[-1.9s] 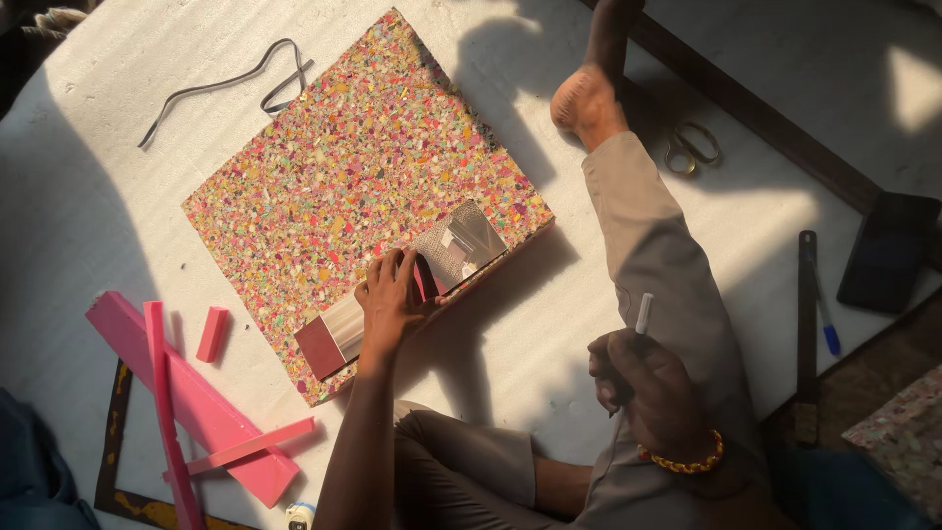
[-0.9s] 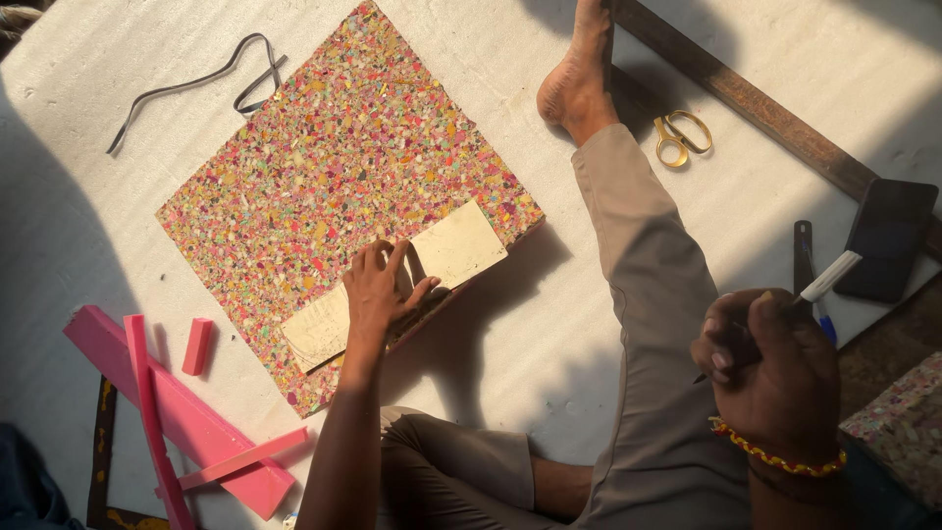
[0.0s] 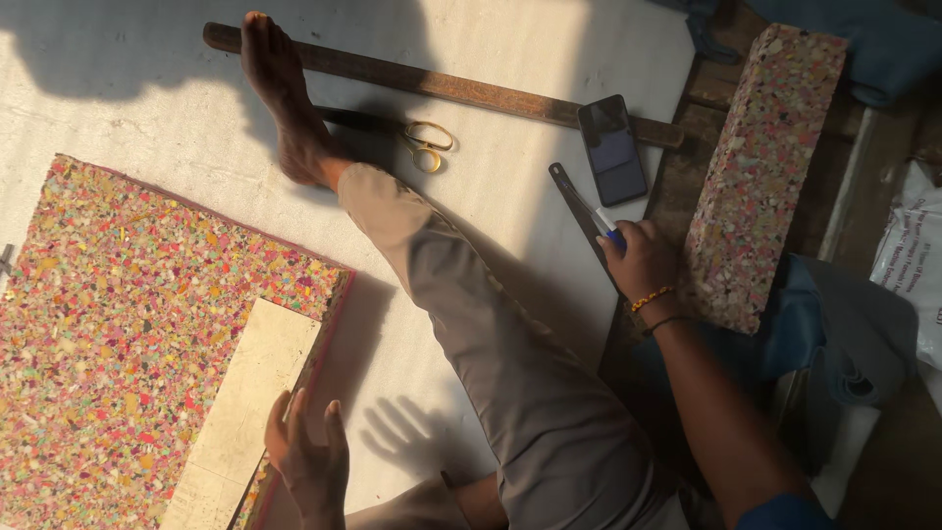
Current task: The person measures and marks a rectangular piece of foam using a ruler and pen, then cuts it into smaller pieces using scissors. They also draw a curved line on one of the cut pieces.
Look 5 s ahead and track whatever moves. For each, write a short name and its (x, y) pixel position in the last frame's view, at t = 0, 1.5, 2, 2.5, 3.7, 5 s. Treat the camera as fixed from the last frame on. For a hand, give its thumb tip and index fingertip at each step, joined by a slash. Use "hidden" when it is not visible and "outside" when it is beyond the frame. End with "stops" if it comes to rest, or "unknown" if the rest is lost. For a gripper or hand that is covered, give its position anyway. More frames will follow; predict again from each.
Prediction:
black marker with white cap: (612, 238) (610, 276) stops
ballpoint pen with blue cap: (601, 222) hidden hidden (399, 405) (441, 424) (424, 410)
small white tape measure: outside outside outside outside outside (349, 520)
left hand: (335, 409)/(304, 392) (478, 480)/(460, 460) outside outside (260, 523)/(274, 506) (391, 463)/(356, 429)

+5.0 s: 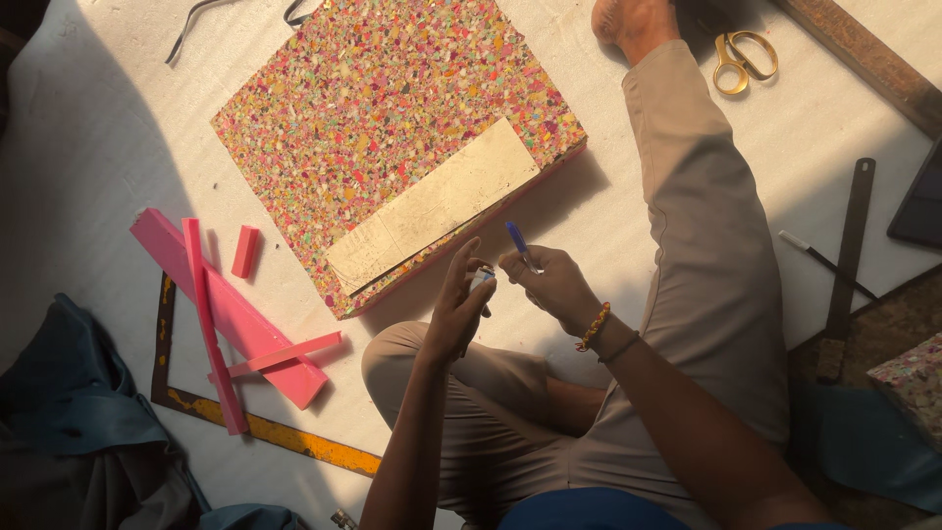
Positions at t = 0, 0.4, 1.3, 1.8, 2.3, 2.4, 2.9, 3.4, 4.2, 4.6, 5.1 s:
ballpoint pen with blue cap: (531, 262) (552, 220) (609, 126) (559, 159) (542, 182) (542, 184) (542, 185) (543, 184) (547, 185) (546, 187) (587, 154)
small white tape measure: (480, 278) (455, 260) (418, 227) (421, 238) (419, 241) (419, 241) (420, 241) (421, 240) (421, 200) stops
left hand: (493, 279)/(475, 235) (468, 268)/(465, 244) (440, 232)/(431, 238) (438, 236)/(429, 242) (441, 239)/(432, 244) (442, 239)/(432, 244) (443, 240)/(432, 245) (444, 239)/(434, 245) (449, 197)/(439, 203) stops
right hand: (504, 263)/(503, 274) (519, 226)/(528, 227) (597, 103)/(584, 123) (523, 170)/(525, 164) (518, 191)/(516, 187) (518, 192)/(516, 188) (518, 192)/(517, 189) (519, 194)/(517, 189) (516, 196)/(513, 191) (516, 198)/(514, 193) (547, 147)/(545, 136)

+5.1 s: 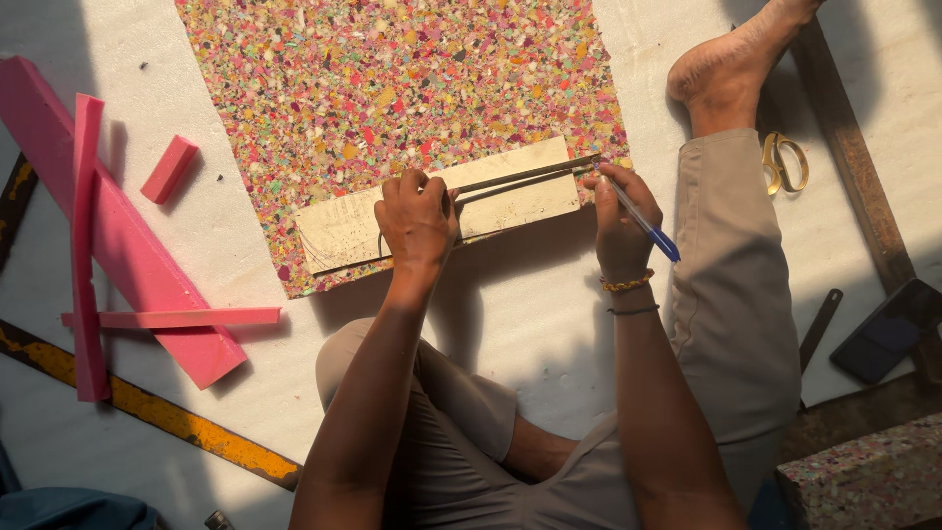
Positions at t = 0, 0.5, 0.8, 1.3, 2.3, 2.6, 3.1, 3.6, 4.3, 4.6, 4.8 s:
cream rectangular template sheet: (439, 205) (439, 205) (439, 205) (439, 205) (437, 217) (438, 208) (438, 107) (420, 105) stops
ballpoint pen with blue cap: (637, 215) (624, 205) (566, 192) (566, 192) (562, 191) (569, 230) (527, 225) (532, 203) stops
small white tape measure: (445, 200) (421, 202) (421, 205) (422, 205) (430, 276) (421, 204) (410, 233) (388, 262) (426, 257) stops
left hand: (453, 194)/(440, 196) (428, 192)/(414, 194) (427, 195)/(414, 197) (428, 195)/(416, 197) (431, 248)/(438, 263) (429, 185)/(429, 202) (424, 214)/(415, 224) (402, 252)/(391, 256) (436, 251)/(425, 253) stops
right hand: (599, 189)/(598, 174) (582, 184)/(582, 169) (530, 182)/(531, 175) (529, 179)/(528, 175) (536, 202)/(541, 154) (536, 258)/(549, 192) (482, 235)/(529, 181) (509, 196)/(513, 173) (499, 219)/(501, 199) (496, 209)/(503, 197) (495, 205)/(502, 193)

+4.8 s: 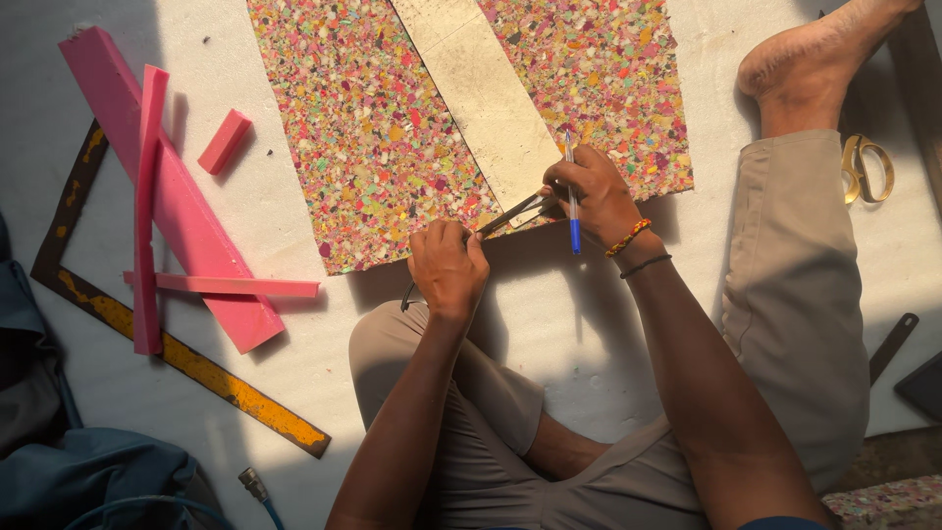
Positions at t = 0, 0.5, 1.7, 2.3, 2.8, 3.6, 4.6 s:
ballpoint pen with blue cap: (571, 194) (618, 185) (629, 184) (620, 182) (590, 163) stops
small white tape measure: (468, 241) (464, 242) (460, 240) (443, 207) stops
left hand: (475, 236)/(462, 238) (475, 234)/(464, 236) (472, 232)/(460, 235) (454, 202)/(442, 207) stops
right hand: (540, 193)/(548, 181) (584, 183)/(579, 174) (582, 178)/(575, 169) (577, 176)/(570, 167) (553, 155)/(553, 145) stops

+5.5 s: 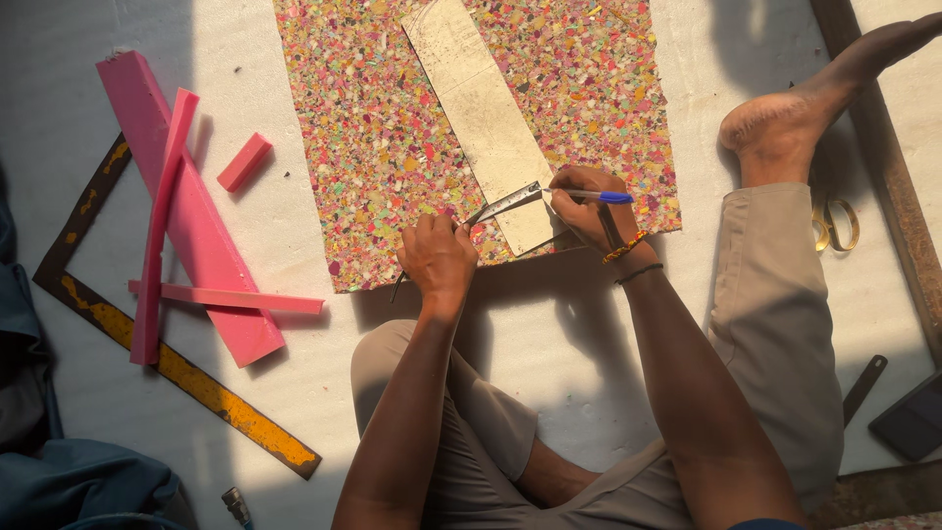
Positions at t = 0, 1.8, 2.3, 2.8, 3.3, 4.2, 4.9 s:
ballpoint pen with blue cap: (586, 194) (787, 478) outside (614, 283) (603, 283) (610, 283) (586, 177)
small white tape measure: (458, 231) hidden (326, 361) stops
short steel ruler: (861, 392) (846, 412) (727, 317) (585, 205) (578, 203) (580, 205) (565, 221)
right hand: (562, 188)/(557, 182) (803, 460)/(822, 464) (850, 423)/(873, 415) (592, 270)/(612, 246) (586, 271)/(603, 246) (591, 269)/(607, 244) (562, 172)/(559, 157)

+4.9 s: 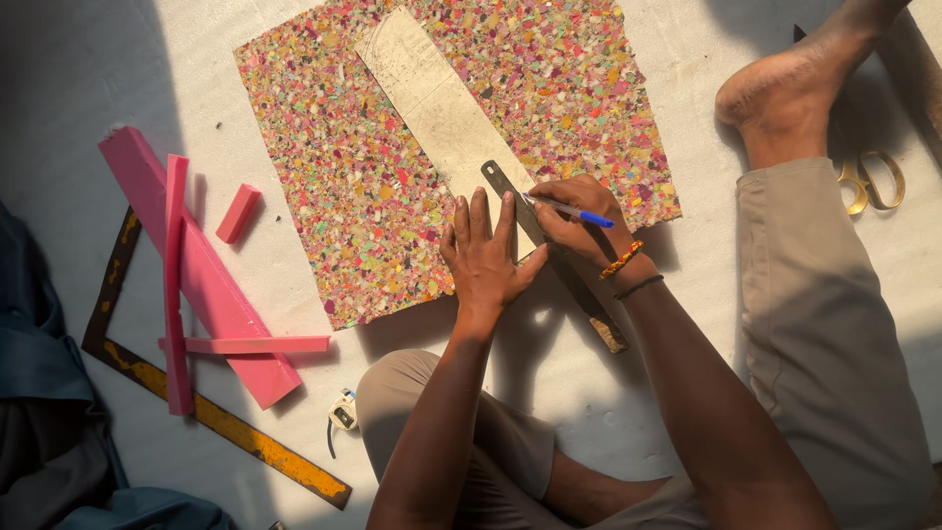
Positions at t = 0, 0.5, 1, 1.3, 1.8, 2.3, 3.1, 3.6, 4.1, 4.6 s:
cream rectangular template sheet: (449, 125) (449, 125) (449, 125) (449, 125) (449, 125) (452, 152) (466, 207) stops
ballpoint pen with blue cap: (567, 211) (573, 215) (595, 234) (606, 295) (591, 323) (665, 321) (580, 328) (569, 320) (571, 320) (587, 316)
short steel ruler: (553, 256) (551, 256) (549, 259) (545, 255) (543, 253) (655, 202) (548, 236) stops
left hand: (545, 249)/(508, 194) (544, 249)/(508, 195) (549, 251)/(506, 198) (548, 250)/(504, 198) (539, 257)/(482, 205) (449, 207)/(491, 153) (511, 207)/(484, 172) (541, 219)/(510, 166) stops
right hand: (540, 210)/(537, 194) (543, 217)/(538, 205) (563, 234)/(561, 228) (579, 266)/(594, 246) (565, 315)/(596, 286) (635, 283)/(659, 269) (559, 304)/(581, 282) (551, 300)/(572, 279) (554, 300)/(574, 278) (574, 291)/(586, 268)

